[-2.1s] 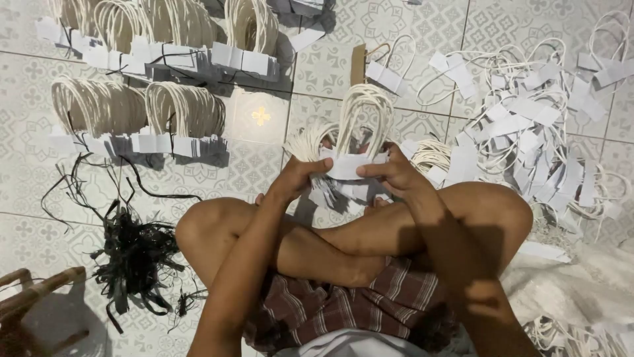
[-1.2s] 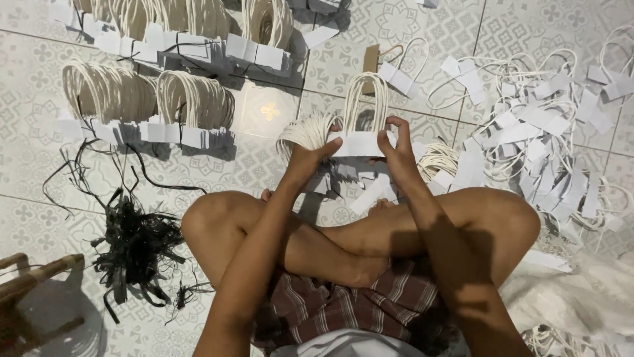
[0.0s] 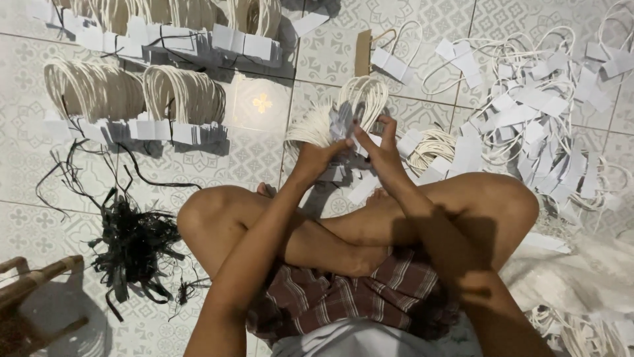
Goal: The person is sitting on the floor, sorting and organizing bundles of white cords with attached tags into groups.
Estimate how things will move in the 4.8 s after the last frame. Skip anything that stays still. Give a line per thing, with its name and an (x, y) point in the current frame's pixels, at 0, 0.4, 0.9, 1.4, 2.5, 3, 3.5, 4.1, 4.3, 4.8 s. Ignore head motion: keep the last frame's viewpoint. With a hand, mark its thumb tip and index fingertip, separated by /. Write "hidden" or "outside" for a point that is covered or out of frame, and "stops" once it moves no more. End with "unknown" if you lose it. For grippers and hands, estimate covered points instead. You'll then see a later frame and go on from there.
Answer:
large bundle of white cord handles with tags: (335, 129) (331, 143) (333, 143) (330, 140) (337, 145) (336, 147) (332, 148) (336, 146) stops
left hand: (355, 149)/(336, 131) (353, 154)/(336, 132) (359, 156)/(338, 134) (354, 166)/(341, 138) (359, 162)/(341, 135) (362, 164)/(346, 141) (364, 163)/(344, 137) (367, 161)/(342, 134) (365, 157)/(343, 135) (363, 155)/(343, 137)
right hand: (354, 126)/(376, 118) (354, 147)/(358, 118) (350, 142)/(364, 112) (347, 147)/(356, 126) (350, 149)/(368, 112) (350, 149)/(372, 109) (357, 140)/(362, 108) (352, 143)/(369, 110) (354, 141)/(373, 107) (349, 141)/(368, 104)

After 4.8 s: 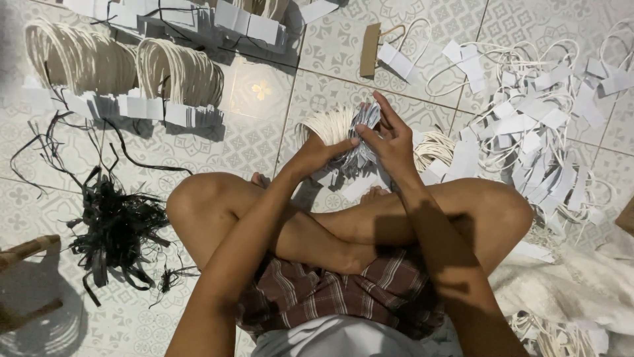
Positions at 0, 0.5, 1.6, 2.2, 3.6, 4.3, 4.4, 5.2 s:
large bundle of white cord handles with tags: (339, 131) (339, 131) (328, 123) (320, 112) (327, 127) (318, 141) (317, 141) (329, 137)
small bunch of white cord handles with tags: hidden hidden (406, 110) (403, 91) (411, 98) (410, 91) stops
left hand: (366, 143)/(344, 124) (362, 144)/(347, 125) (337, 112)/(327, 94) (340, 125)/(328, 100) (309, 118)/(314, 117) (296, 100)/(327, 113) (295, 103)/(323, 114) (294, 109)/(317, 123)
right hand: (353, 127)/(374, 89) (359, 128)/(379, 92) (393, 111)/(404, 77) (383, 108)/(390, 80) (408, 101)/(410, 93) (333, 163)/(322, 162) (330, 160)/(321, 159) (345, 148)/(345, 144)

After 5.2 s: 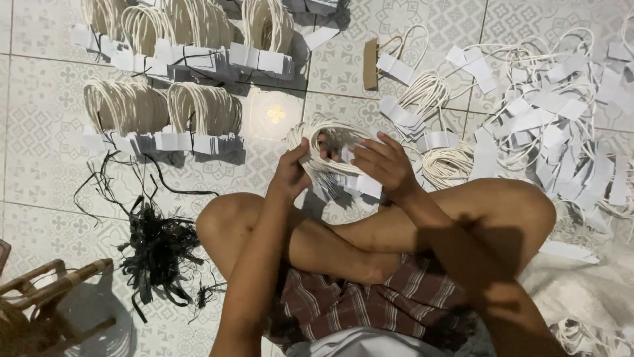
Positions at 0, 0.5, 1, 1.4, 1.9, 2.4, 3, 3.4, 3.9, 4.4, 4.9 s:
large bundle of white cord handles with tags: (335, 154) (329, 141) (331, 146) (335, 151) (340, 152) (349, 164) (344, 161) (330, 154) (325, 156) (336, 159) (362, 184)
left hand: (302, 132)/(324, 142) (308, 134)/(319, 144) (316, 141)/(319, 142) (325, 151)/(327, 148) (320, 150)/(324, 149) (324, 160)/(334, 160) (336, 170)/(341, 167) (339, 152)/(343, 155) (344, 153)/(341, 148) (354, 168)/(355, 154) (377, 206)/(386, 193)
right hand: (350, 163)/(349, 159) (383, 144)/(383, 115) (384, 131)/(377, 119) (378, 137)/(377, 123) (380, 134)/(382, 122) (400, 124)/(382, 135) (396, 119)/(381, 135) (361, 145)/(367, 118) (365, 177)/(359, 123) (352, 170)/(356, 135) (354, 172)/(348, 140)

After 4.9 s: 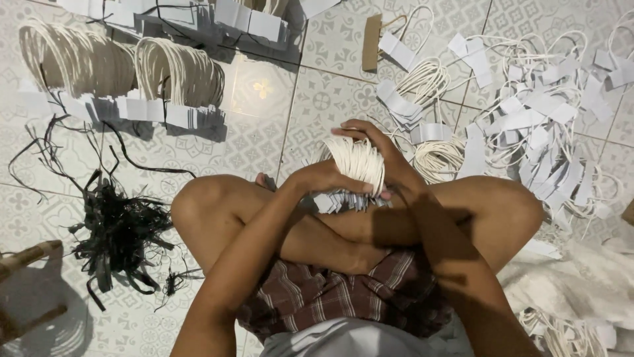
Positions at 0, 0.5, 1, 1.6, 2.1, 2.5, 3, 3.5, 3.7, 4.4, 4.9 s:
large bundle of white cord handles with tags: (355, 169) (357, 161) (357, 164) (359, 175) (365, 157) (365, 155) (363, 154) (359, 149) (363, 145) (343, 134) (340, 137)
left hand: (370, 193)/(377, 179) (374, 200)/(379, 162) (370, 193)/(378, 171) (369, 207)/(377, 197) (379, 190)/(382, 155) (382, 183)/(378, 169) (369, 179)/(362, 168) (373, 173)/(363, 162) (373, 164)/(365, 129) (339, 136)/(322, 102) (325, 136)/(323, 115)
right hand: (348, 157)/(342, 121) (354, 147)/(347, 132) (351, 159)/(356, 138) (352, 184)/(333, 140) (354, 144)/(356, 135) (357, 136)/(355, 129) (356, 139)/(356, 127) (351, 134)/(352, 121) (361, 129)/(368, 119) (356, 131)/(359, 119) (356, 131)/(354, 123)

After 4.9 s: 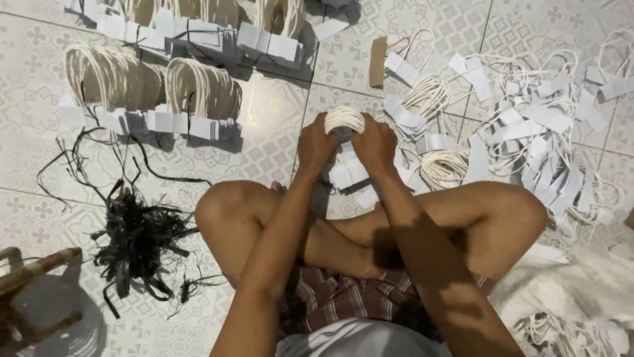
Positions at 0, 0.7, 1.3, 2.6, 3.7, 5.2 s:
large bundle of white cord handles with tags: (346, 137) (347, 136) (359, 133) (371, 124) (364, 132) (368, 136)
left hand: (331, 136)/(329, 117) (335, 135)/(330, 128) (363, 129)/(348, 106) (393, 165)/(363, 126) (377, 141)/(368, 130) (347, 105)/(346, 122)
right hand: (361, 131)/(359, 123) (366, 126)/(366, 132) (365, 124)/(367, 116) (385, 91)/(433, 66) (394, 102)/(390, 105) (341, 149)/(384, 82)

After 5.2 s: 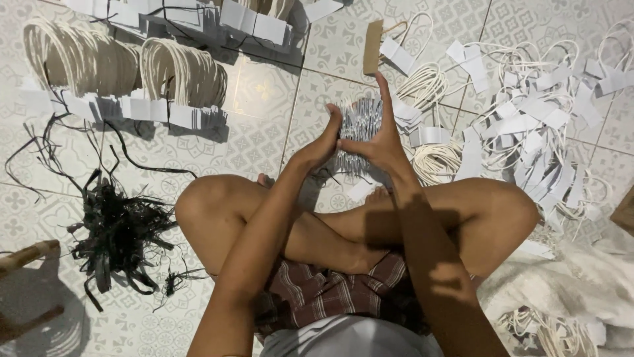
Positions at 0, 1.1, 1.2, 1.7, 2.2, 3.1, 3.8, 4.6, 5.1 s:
large bundle of white cord handles with tags: (359, 129) (363, 130) (363, 129) (359, 134) (356, 132) (353, 128) (347, 127) (352, 116) (358, 120)
left hand: (337, 96)/(337, 113) (362, 120)/(350, 87) (371, 144)/(348, 91) (362, 132)/(350, 92) (346, 103)/(348, 92) (371, 142)/(340, 82) (368, 135)/(341, 82) (358, 132)/(322, 74) (368, 141)/(323, 70)
right hand: (330, 143)/(377, 72) (355, 109)/(372, 86) (356, 112)/(372, 89) (353, 118)/(366, 98) (371, 94)/(364, 93) (393, 92)/(377, 79) (384, 92)/(382, 77) (368, 114)/(344, 123) (371, 128)/(362, 136)

